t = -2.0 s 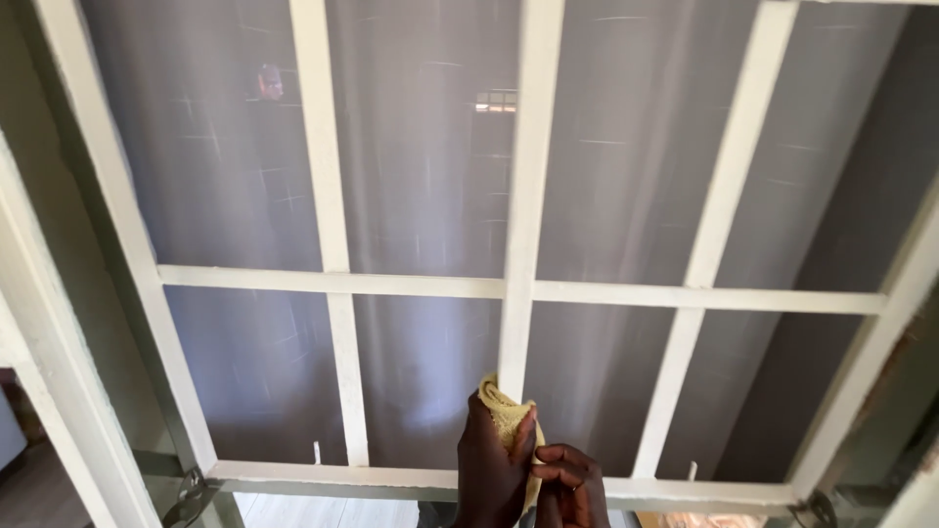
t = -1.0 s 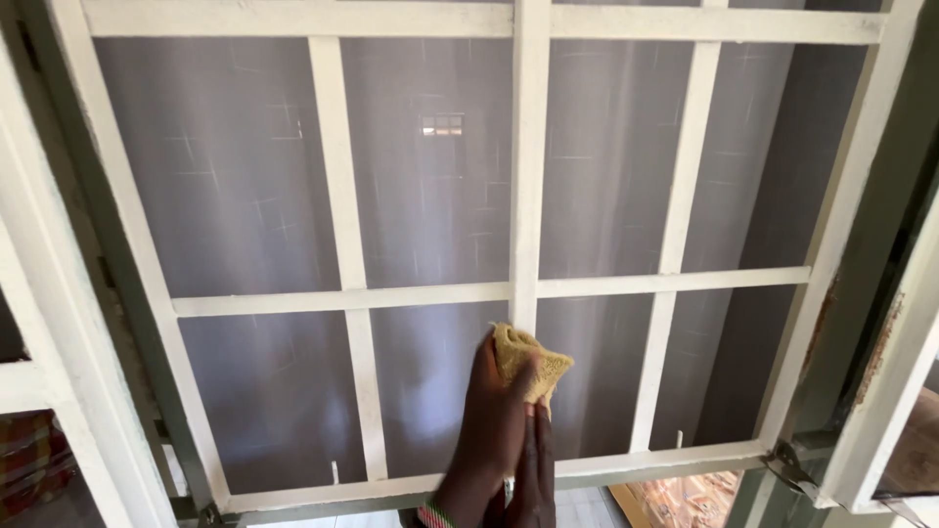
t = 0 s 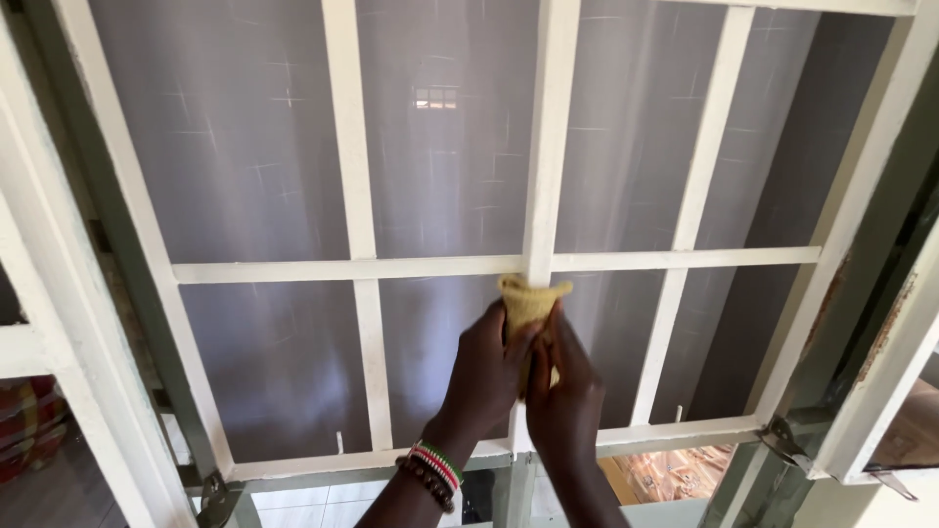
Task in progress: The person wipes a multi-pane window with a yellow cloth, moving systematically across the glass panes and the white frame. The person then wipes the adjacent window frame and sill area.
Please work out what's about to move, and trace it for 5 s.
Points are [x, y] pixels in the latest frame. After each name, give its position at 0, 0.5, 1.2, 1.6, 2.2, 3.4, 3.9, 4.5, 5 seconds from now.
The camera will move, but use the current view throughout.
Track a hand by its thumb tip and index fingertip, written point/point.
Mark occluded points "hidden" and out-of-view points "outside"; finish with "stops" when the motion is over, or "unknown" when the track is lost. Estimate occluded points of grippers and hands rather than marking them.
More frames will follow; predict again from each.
yellow cloth: [530, 305] [513, 422] [414, 242] [455, 241] [353, 261] [426, 281] [490, 282] [316, 14] [447, 286]
left hand: [537, 328]/[535, 322] [501, 439]/[493, 424] [293, 332]/[298, 279] [317, 307]/[325, 250] [289, 328]/[312, 261] [282, 331]/[305, 253] [281, 339]/[303, 255] [272, 332]/[270, 232] [273, 330]/[280, 249]
right hand: [539, 354]/[558, 313] [514, 436]/[536, 418] [406, 273]/[412, 231] [447, 286]/[456, 262] [345, 306]/[359, 256] [436, 300]/[443, 259] [498, 296]/[505, 276] [354, 63]/outside [445, 301]/[453, 262]

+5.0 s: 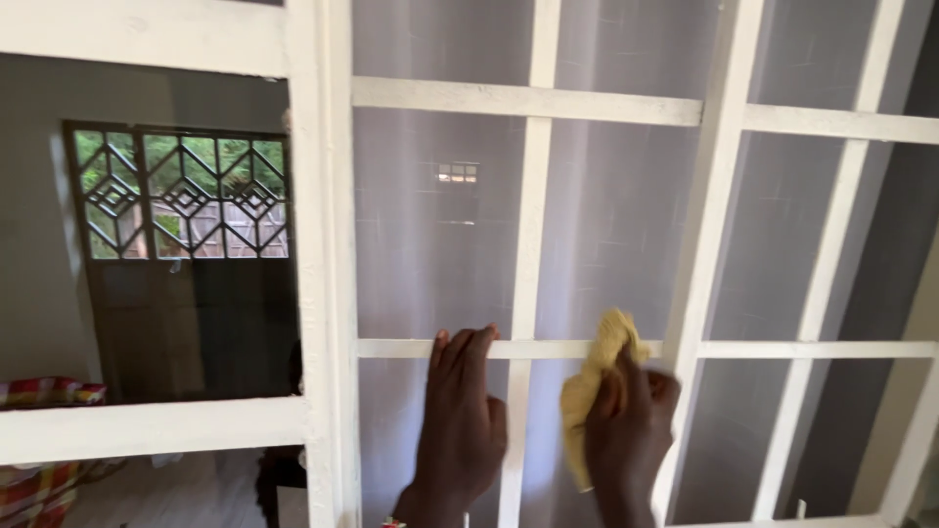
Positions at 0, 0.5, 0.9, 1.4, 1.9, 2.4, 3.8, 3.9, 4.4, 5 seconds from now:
yellow cloth: [602, 367] [498, 337] [503, 361] [503, 327] [550, 199] [551, 202] [564, 150] [558, 219] [443, 321] [449, 337]
left hand: [480, 402]/[498, 330] [458, 411]/[467, 357] [456, 419]/[465, 388] [524, 403]/[518, 345] [531, 211]/[530, 170] [559, 246]/[579, 211] [560, 190]/[570, 175] [565, 241]/[564, 244] [444, 325]/[442, 326] [457, 343]/[452, 340]
right hand: [599, 380]/[609, 344] [516, 370]/[523, 345] [513, 383]/[502, 381] [525, 382]/[514, 336] [589, 336]/[587, 348] [581, 332]/[591, 361] [583, 334]/[598, 364] [580, 332]/[596, 361] [571, 333]/[583, 358] [569, 337]/[584, 364]

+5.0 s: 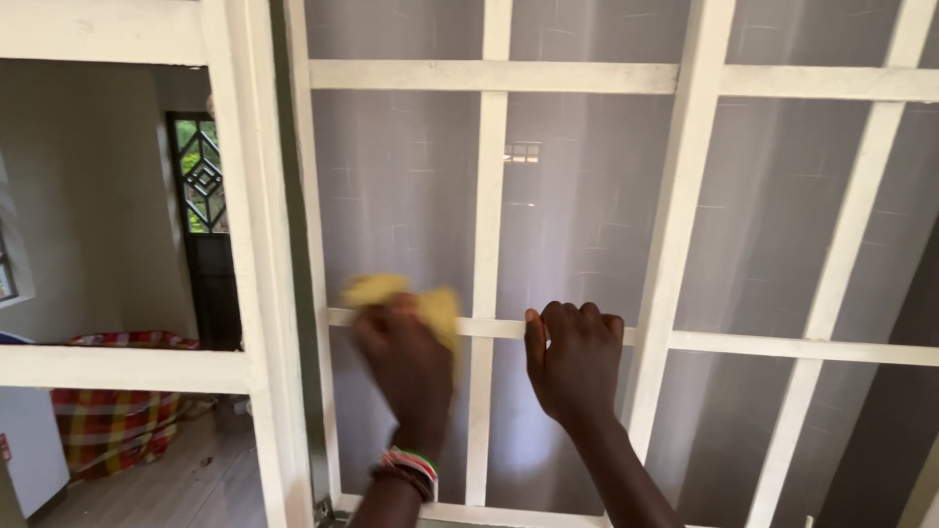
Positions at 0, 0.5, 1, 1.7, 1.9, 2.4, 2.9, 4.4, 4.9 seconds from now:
yellow cloth: [411, 308] [400, 323] [500, 322] [523, 338] [486, 358] [476, 450] [475, 456] [487, 503] [457, 502]
left hand: [416, 313]/[415, 311] [394, 317]/[394, 311] [515, 355]/[521, 337] [480, 246]/[482, 245] [482, 253]/[466, 262] [493, 254]/[461, 300] [497, 260]/[468, 306] [525, 309]/[487, 297] [536, 319]/[500, 295]
right hand: [530, 317]/[548, 345] [537, 314]/[552, 348] [538, 336]/[545, 354] [545, 372]/[535, 344] [515, 396]/[497, 354] [501, 463]/[479, 441] [503, 479]/[483, 452] [488, 515]/[475, 494] [424, 462]/[424, 490]

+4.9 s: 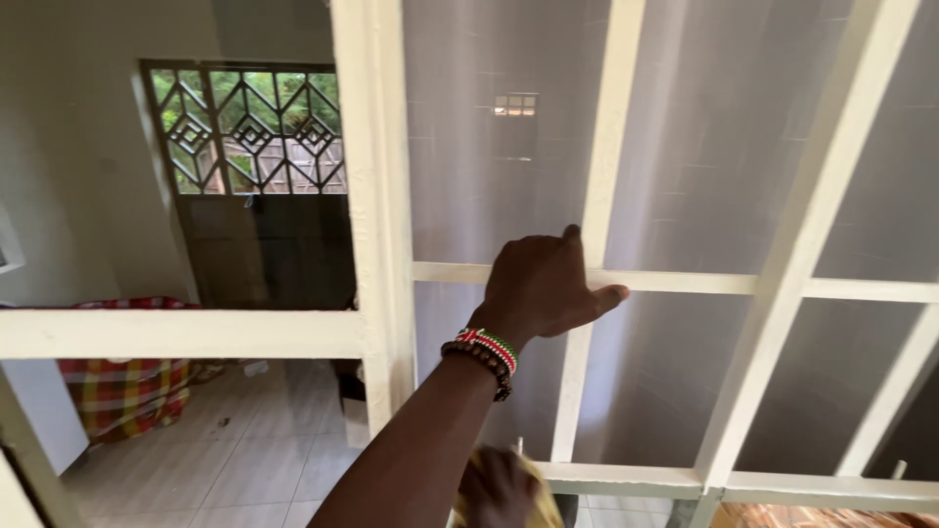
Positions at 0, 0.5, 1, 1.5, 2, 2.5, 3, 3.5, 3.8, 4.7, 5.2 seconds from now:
yellow cloth: [514, 484] [502, 469] [629, 482] [609, 470] [612, 466] [637, 456] [587, 458] [611, 451] [612, 449] [762, 395] [774, 398]
left hand: [623, 290]/[568, 261] [616, 282]/[554, 272] [560, 425]/[562, 390] [563, 500]/[569, 456] [568, 509]/[575, 467] [561, 502]/[574, 462] [556, 500]/[568, 463] [559, 505]/[568, 467] [552, 501]/[563, 460] [690, 472]/[694, 448] [747, 377]/[734, 353]
right hand: [474, 445]/[474, 472] [443, 489]/[434, 470] [564, 486]/[554, 453] [603, 475]/[581, 456] [614, 491]/[599, 440] [623, 474]/[612, 428] [601, 474]/[581, 430] [613, 478]/[600, 428] [609, 483]/[603, 432] [778, 405]/[797, 371] [799, 398]/[779, 373]

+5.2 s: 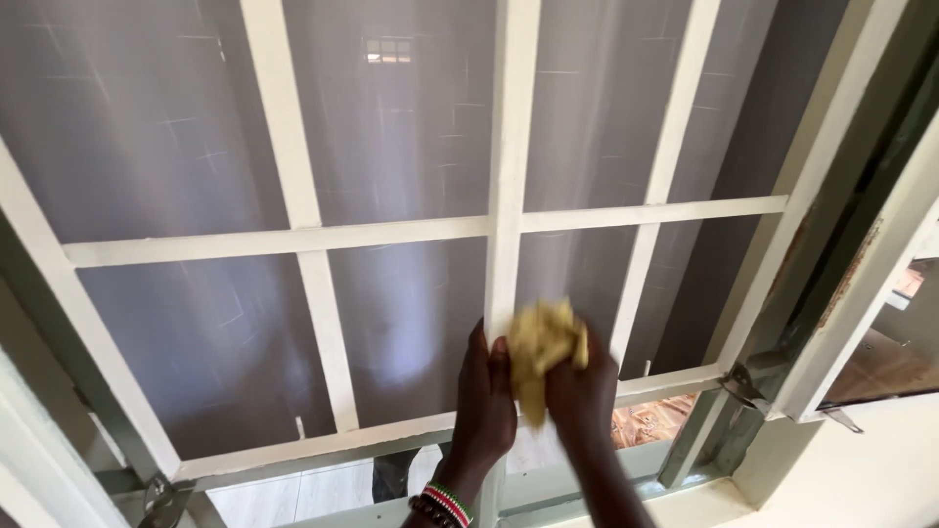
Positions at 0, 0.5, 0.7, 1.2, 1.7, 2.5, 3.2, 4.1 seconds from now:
yellow cloth: [543, 349] [529, 420] [572, 409] [572, 433] [669, 387] [636, 401] [644, 351] [526, 364]
left hand: [500, 338]/[505, 310] [501, 369]/[491, 338] [514, 419]/[481, 355] [540, 446]/[514, 381] [609, 393]/[605, 353] [614, 368]/[603, 401] [636, 359]/[617, 401] [537, 366]/[535, 324]
right hand: [562, 347]/[549, 323] [551, 425]/[538, 410] [567, 417]/[568, 403] [590, 462]/[573, 423] [665, 396]/[660, 375] [649, 426]/[648, 389] [646, 367]/[645, 326] [560, 349]/[516, 324]

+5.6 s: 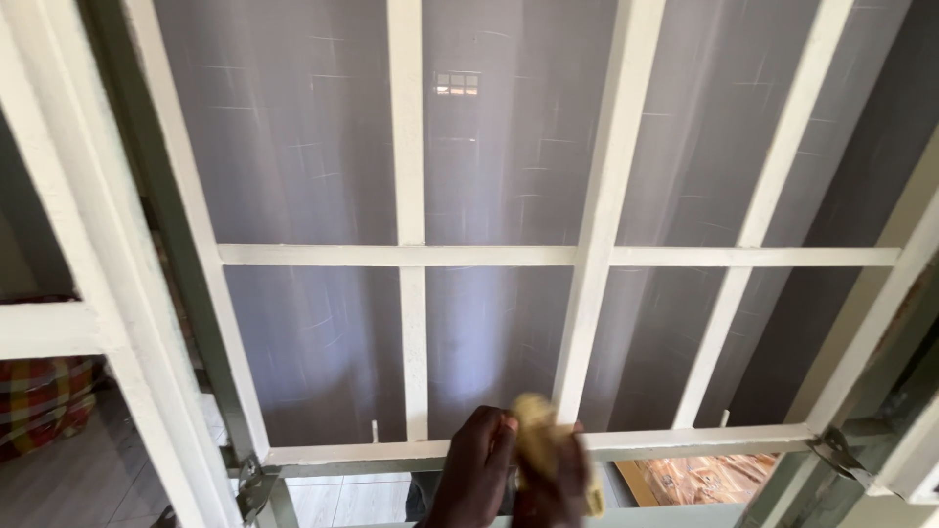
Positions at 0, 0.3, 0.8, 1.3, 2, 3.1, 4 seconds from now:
yellow cloth: [540, 440] [556, 456] [522, 449] outside outside outside hidden
left hand: [507, 421]/[517, 430] [518, 436]/[516, 414] [502, 457]/[502, 423] [413, 527]/[402, 495] outside outside unknown
right hand: [535, 467]/[530, 440] [562, 467]/[559, 450] [523, 483]/[518, 466] [440, 523]/[446, 499] outside outside unknown

